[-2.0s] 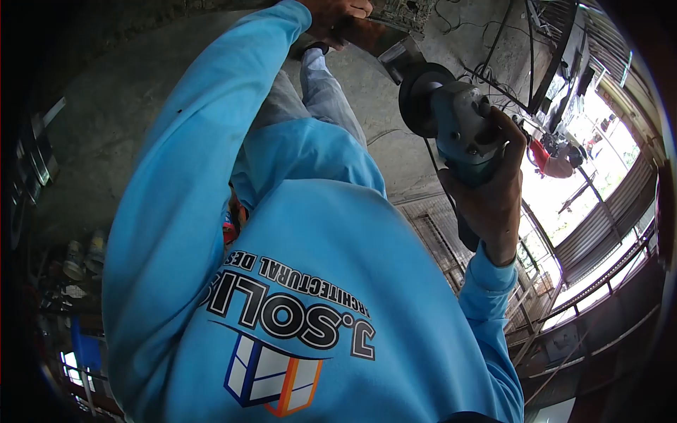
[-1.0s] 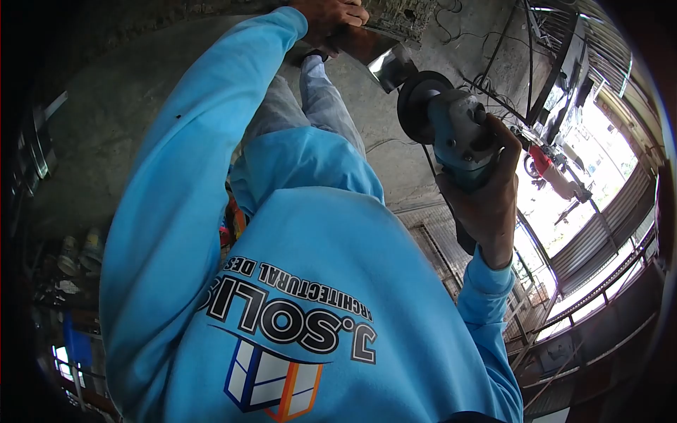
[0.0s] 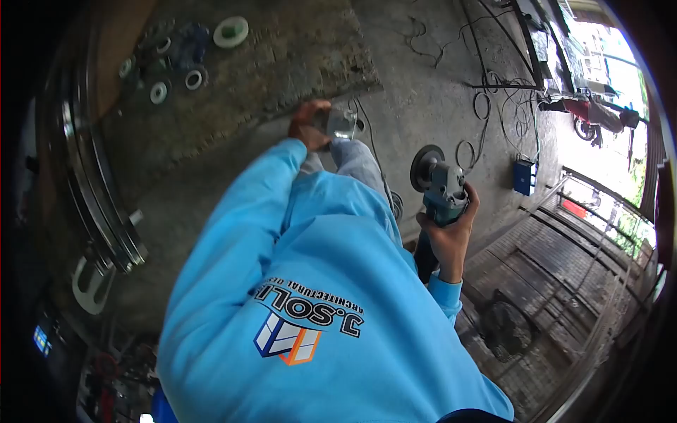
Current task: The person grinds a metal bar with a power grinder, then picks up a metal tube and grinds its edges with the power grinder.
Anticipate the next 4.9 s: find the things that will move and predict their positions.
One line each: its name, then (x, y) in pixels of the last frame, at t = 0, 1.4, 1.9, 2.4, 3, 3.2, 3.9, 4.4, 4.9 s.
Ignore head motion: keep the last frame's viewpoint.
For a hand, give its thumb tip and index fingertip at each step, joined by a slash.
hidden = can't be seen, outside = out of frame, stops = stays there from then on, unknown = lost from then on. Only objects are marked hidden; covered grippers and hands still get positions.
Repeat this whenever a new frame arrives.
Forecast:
green angle grinder: (442, 203) (501, 112) (523, 106) (517, 93) (453, 74) (404, 55) (325, 37) (311, 40) (319, 41)
rectangular steel tube: (336, 125) (317, 124) (314, 111) (329, 106) stops
left hand: (334, 132)/(329, 107) (328, 121)/(316, 127) (323, 111)/(307, 108) (349, 109)/(328, 126) (459, 126)/(451, 112) (425, 94)/(404, 84) (345, 63)/(325, 61) (327, 60)/(301, 61) (337, 61)/(311, 61)
right hand: (425, 213)/(465, 181) (487, 123)/(518, 90) (508, 112)/(538, 84) (514, 96)/(524, 68) (464, 83)/(458, 45) (453, 99)/(450, 74) (481, 216)/(478, 213) (504, 177)/(501, 176) (495, 199)/(493, 198)

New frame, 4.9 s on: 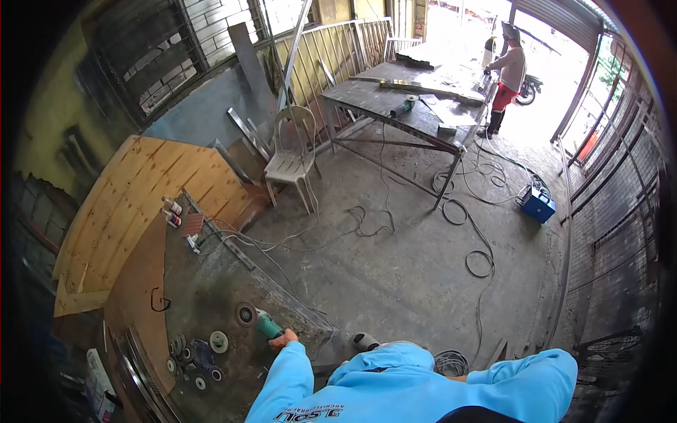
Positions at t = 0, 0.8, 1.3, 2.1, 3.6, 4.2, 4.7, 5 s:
green angle grinder: (268, 327) (268, 326) (267, 325) (264, 325) (300, 312) (330, 326) (331, 334) (318, 364)
left hand: (286, 333)/(273, 341) (287, 332)/(272, 341) (286, 332)/(274, 340) (284, 334)/(272, 340) (326, 326)/(312, 321) (357, 351)/(341, 333) (304, 377)/(283, 380) (296, 368)/(283, 370)
right hand: (441, 356)/(444, 353) (429, 371)/(431, 367) (425, 374)/(427, 370) (402, 335)/(400, 332) (359, 315)/(344, 286) (315, 340)/(314, 296) (327, 345)/(316, 302) (325, 378)/(299, 340)

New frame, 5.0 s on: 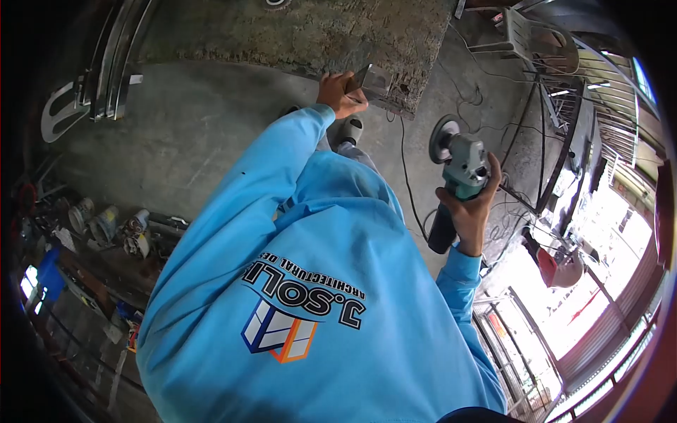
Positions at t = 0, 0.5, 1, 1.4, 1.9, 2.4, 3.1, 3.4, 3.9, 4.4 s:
green angle grinder: (461, 182) (440, 170) (428, 169) (428, 170) (430, 166) (436, 161) (441, 170) (451, 168) (456, 155) (459, 156)
rectangular steel tube: (355, 82) (355, 92) (359, 103) (358, 106) (362, 109) (365, 108) (365, 106) (364, 110) (370, 109) (375, 113)
left hand: (364, 102)/(352, 85) (364, 115)/(357, 87) (374, 120)/(367, 95) (371, 121)/(365, 97) (373, 126)/(369, 99) (374, 125)/(370, 100) (375, 123)/(369, 100) (373, 125)/(368, 102) (378, 121)/(371, 100) (383, 121)/(377, 103)
right hand: (442, 193)/(487, 154) (428, 188)/(455, 136) (418, 190)/(437, 130) (418, 191)/(436, 130) (420, 186)/(438, 126) (423, 182)/(444, 125) (431, 187)/(453, 135) (441, 186)/(461, 132) (452, 176)/(458, 120) (456, 178)/(459, 122)

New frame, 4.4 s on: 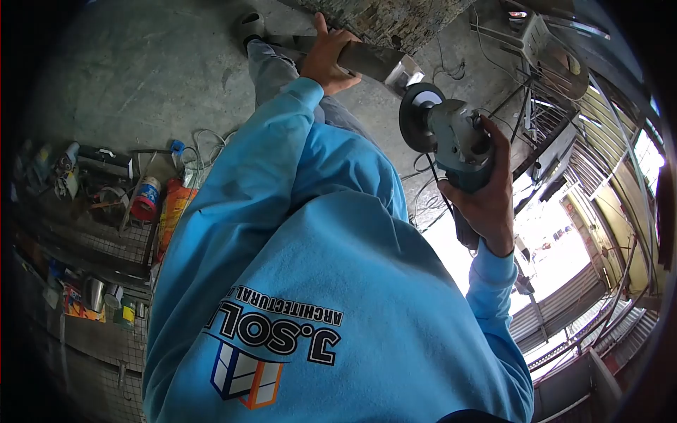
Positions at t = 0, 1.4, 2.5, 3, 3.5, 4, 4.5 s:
green angle grinder: (463, 159) (465, 159) (465, 152) (466, 157) (467, 150) (465, 149) (463, 142)
right hand: (447, 183)/(482, 117) (448, 183)/(486, 112) (450, 177)/(485, 104) (448, 185)/(485, 114) (451, 175)/(484, 104) (448, 176)/(484, 102) (447, 170)/(482, 95)

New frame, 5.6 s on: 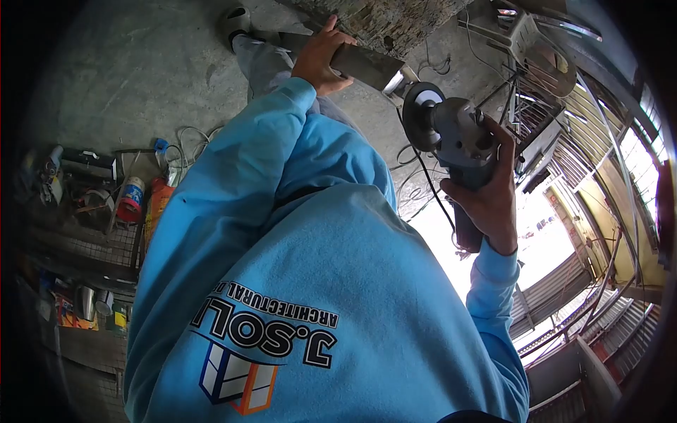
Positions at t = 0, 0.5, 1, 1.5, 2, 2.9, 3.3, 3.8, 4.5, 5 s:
green angle grinder: (465, 158) (463, 143) (460, 162) (451, 173) (451, 164) (447, 189) (450, 181) (453, 171) (454, 161) (458, 161)
rectangular steel tube: (355, 62) (355, 64) (356, 64) (360, 60) (358, 61) (352, 61) (363, 49) (367, 50) (363, 59) (360, 59)
left hand: (351, 73)/(355, 45) (351, 73)/(355, 45) (350, 73)/(354, 46) (353, 69)/(357, 44) (354, 71)/(357, 46) (357, 63)/(345, 39) (357, 59)/(347, 30) (361, 61)/(363, 31) (361, 68)/(359, 43) (358, 69)/(359, 43)
right hand: (449, 181)/(485, 117) (448, 166)/(485, 97) (443, 185)/(480, 124) (432, 195)/(475, 140) (431, 182)/(479, 131) (427, 205)/(474, 159) (427, 201)/(476, 156) (429, 195)/(480, 141) (433, 183)/(482, 126) (438, 184)/(482, 126)

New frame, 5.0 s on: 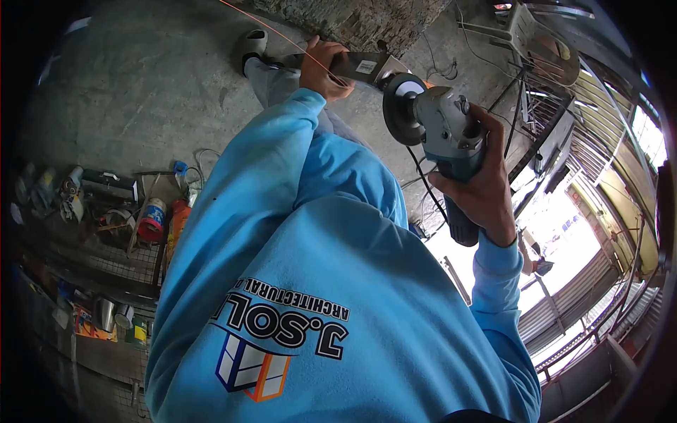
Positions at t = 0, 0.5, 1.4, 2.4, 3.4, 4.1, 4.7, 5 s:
green angle grinder: (453, 148) (455, 151) (456, 148) (455, 150) (456, 150) (457, 144) (459, 146) (457, 133)
right hand: (436, 175)/(472, 107) (440, 177)/(472, 107) (440, 177)/(472, 105) (437, 179)/(473, 106) (439, 178)/(473, 105) (441, 177)/(472, 100) (444, 178)/(473, 100) (443, 164)/(472, 88)

